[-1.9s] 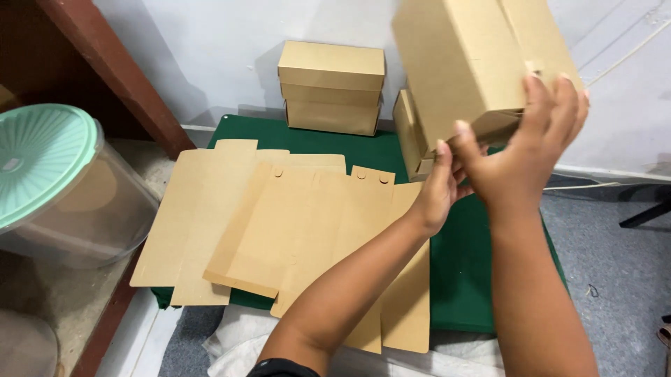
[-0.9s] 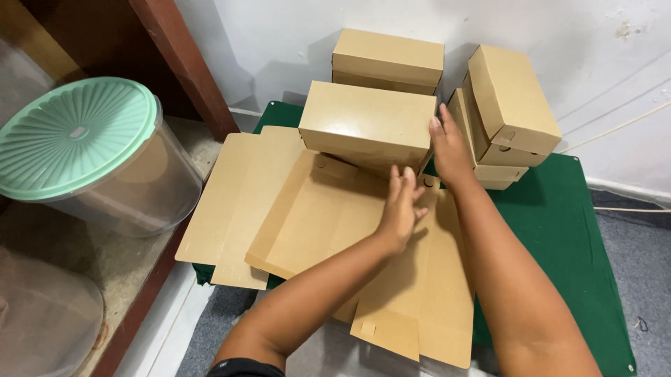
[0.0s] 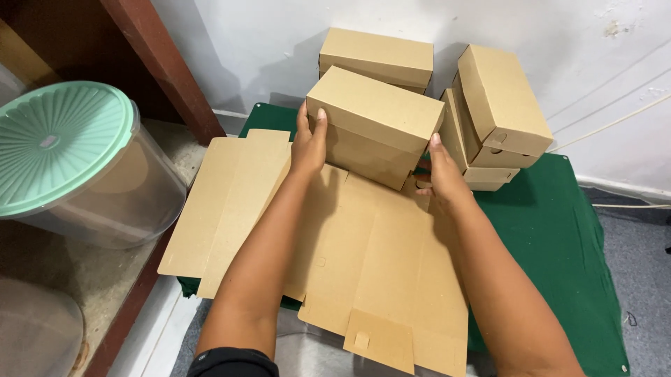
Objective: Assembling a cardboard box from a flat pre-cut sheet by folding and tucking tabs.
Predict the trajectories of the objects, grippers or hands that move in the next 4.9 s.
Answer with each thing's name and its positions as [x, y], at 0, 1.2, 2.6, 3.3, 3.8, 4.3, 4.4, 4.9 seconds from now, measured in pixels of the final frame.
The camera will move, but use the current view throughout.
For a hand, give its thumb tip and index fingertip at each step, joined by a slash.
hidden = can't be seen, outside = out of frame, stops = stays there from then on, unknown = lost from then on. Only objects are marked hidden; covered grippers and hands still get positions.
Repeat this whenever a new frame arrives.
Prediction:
stack of brown cardboard boxes: [372, 126] [360, 111] stops
stack of brown cardboard boxes: [496, 117] [496, 117] [521, 110] [524, 112] [515, 109] [498, 103] [497, 101] [496, 97]
left hand: [320, 109]/[304, 101] [411, 148]/[405, 110] [540, 195]/[528, 169] [481, 162]/[500, 115] [480, 177]/[468, 141] [469, 167]/[452, 138] [468, 167]/[450, 139] [464, 169]/[445, 141]
right hand: [436, 134]/[436, 140] [469, 174]/[463, 178] [516, 175]/[548, 157] [510, 155]/[582, 130] [510, 155]/[579, 121] [519, 142]/[556, 113] [520, 134]/[551, 110] [505, 140]/[530, 123]

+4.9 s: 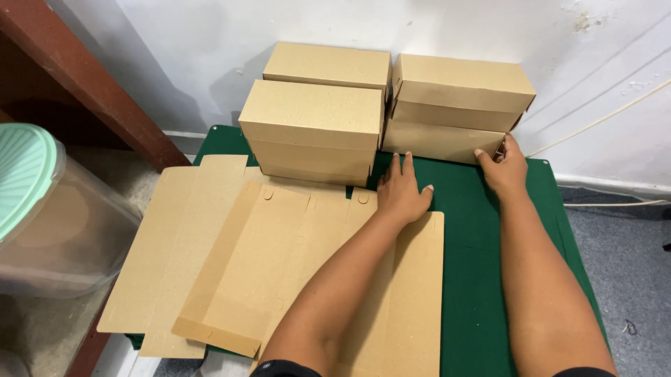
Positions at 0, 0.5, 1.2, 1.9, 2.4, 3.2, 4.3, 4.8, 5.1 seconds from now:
pre-cut cardboard sheet with tabs: [308, 267] [308, 267] [308, 267] [308, 267] [308, 267] [321, 301] [471, 300] [465, 291] [465, 291]
left hand: [429, 188]/[408, 157] [432, 193]/[410, 163] [422, 200]/[414, 168] [313, 183]/[289, 176] [299, 174]/[279, 175] [266, 262]/[253, 227] [362, 258]/[362, 232] [270, 191]/[240, 172] [263, 179]/[241, 156]
right hand: [475, 150]/[501, 130] [475, 152]/[502, 132] [490, 167]/[485, 164] [367, 187]/[363, 170] [378, 189]/[374, 171] [419, 235]/[438, 212] [568, 230]/[574, 224] [439, 201]/[439, 181] [367, 191]/[371, 165]

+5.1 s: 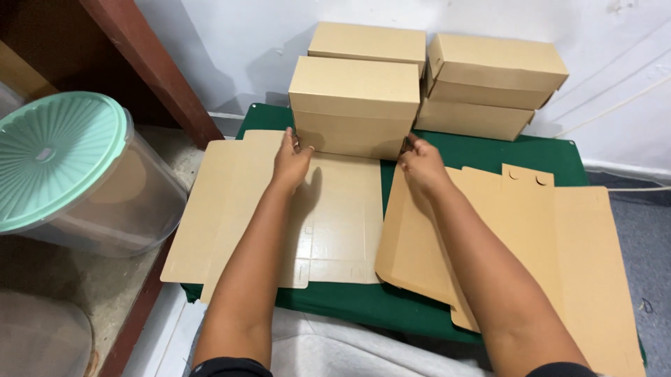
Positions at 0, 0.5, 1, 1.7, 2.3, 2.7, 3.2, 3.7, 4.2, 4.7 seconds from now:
stack of brown cardboard boxes: [354, 107] [327, 103] [328, 102] [309, 100] stops
pre-cut cardboard sheet with tabs: [508, 257] [508, 257] [508, 257] [508, 257] [492, 249] [482, 249] [458, 236] [451, 220] stops
left hand: [310, 149]/[287, 128] [286, 144]/[263, 126] [289, 149]/[267, 132] [281, 139]/[251, 127] [369, 192]/[353, 169] [384, 197]/[380, 171] [399, 220]/[392, 181] [493, 311]/[502, 284] [481, 246]/[491, 228] [486, 242]/[489, 236]
right hand: [407, 161]/[409, 138] [380, 153]/[384, 131] [403, 127]/[412, 110] [364, 140]/[362, 126] [469, 180]/[472, 163] [475, 230]/[475, 203] [465, 236]/[466, 208] [478, 219]/[470, 204] [522, 191]/[508, 182] [542, 199]/[542, 194]

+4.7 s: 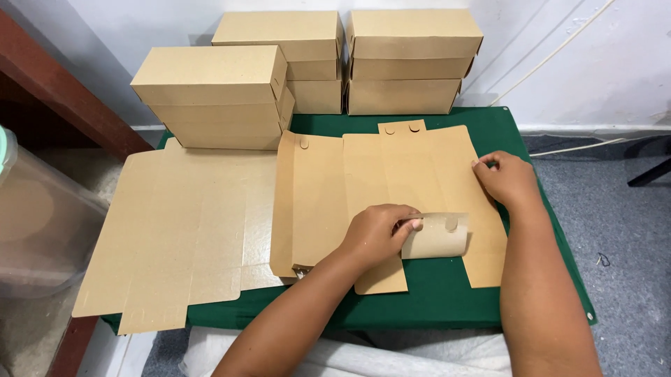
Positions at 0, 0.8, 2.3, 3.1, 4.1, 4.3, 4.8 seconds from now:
pre-cut cardboard sheet with tabs: [383, 199] [407, 169] [379, 163] [372, 155] [357, 155] stops
left hand: [415, 221]/[420, 214] [428, 215]/[437, 225] [404, 180]/[399, 181] [418, 189]/[421, 184] [408, 186]/[409, 180] [403, 181]/[404, 176] [392, 167]/[399, 173]
right hand: [479, 168]/[479, 164] [512, 156]/[517, 141] [506, 177]/[487, 156] [481, 149]/[484, 158] [442, 160]/[438, 134] [419, 178]/[435, 151] [417, 173]/[416, 157]

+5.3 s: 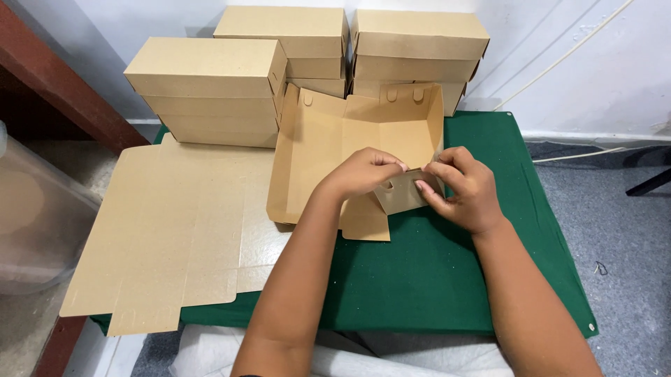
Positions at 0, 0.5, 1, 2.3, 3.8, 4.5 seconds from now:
left hand: [402, 169]/[411, 172] [416, 165]/[425, 170] [405, 162]/[413, 166] [407, 160]/[412, 156] [405, 165]/[412, 159] [403, 159]/[409, 155]
right hand: [420, 180]/[423, 169] [426, 178]/[433, 168] [424, 175]/[421, 167] [427, 166]/[429, 176] [425, 171]/[423, 170] [426, 161]/[423, 161]

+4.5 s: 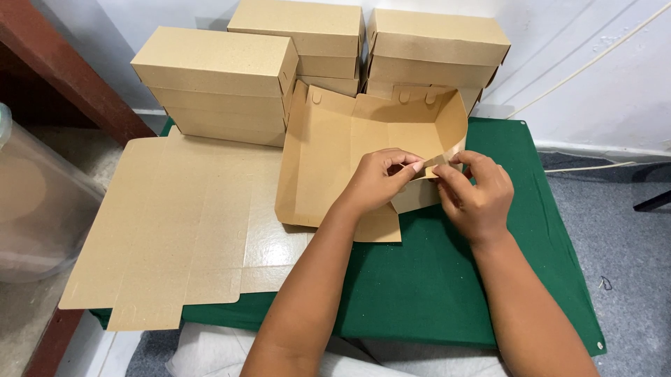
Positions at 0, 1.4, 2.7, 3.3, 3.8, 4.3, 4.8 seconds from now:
pre-cut cardboard sheet with tabs: [370, 151] [371, 152] [383, 157] [388, 150] [384, 150] [382, 148] [382, 155]
left hand: [418, 166]/[424, 162] [430, 171]/[434, 164] [421, 217]/[416, 179] [384, 190]/[385, 191] [376, 184]/[374, 184] [381, 190]/[384, 191] [367, 204]/[374, 203]
right hand: [441, 169]/[439, 169] [439, 166]/[441, 169] [437, 183]/[439, 182] [450, 172]/[454, 174] [436, 186]/[433, 184] [418, 184]/[421, 191] [425, 198]/[427, 198]

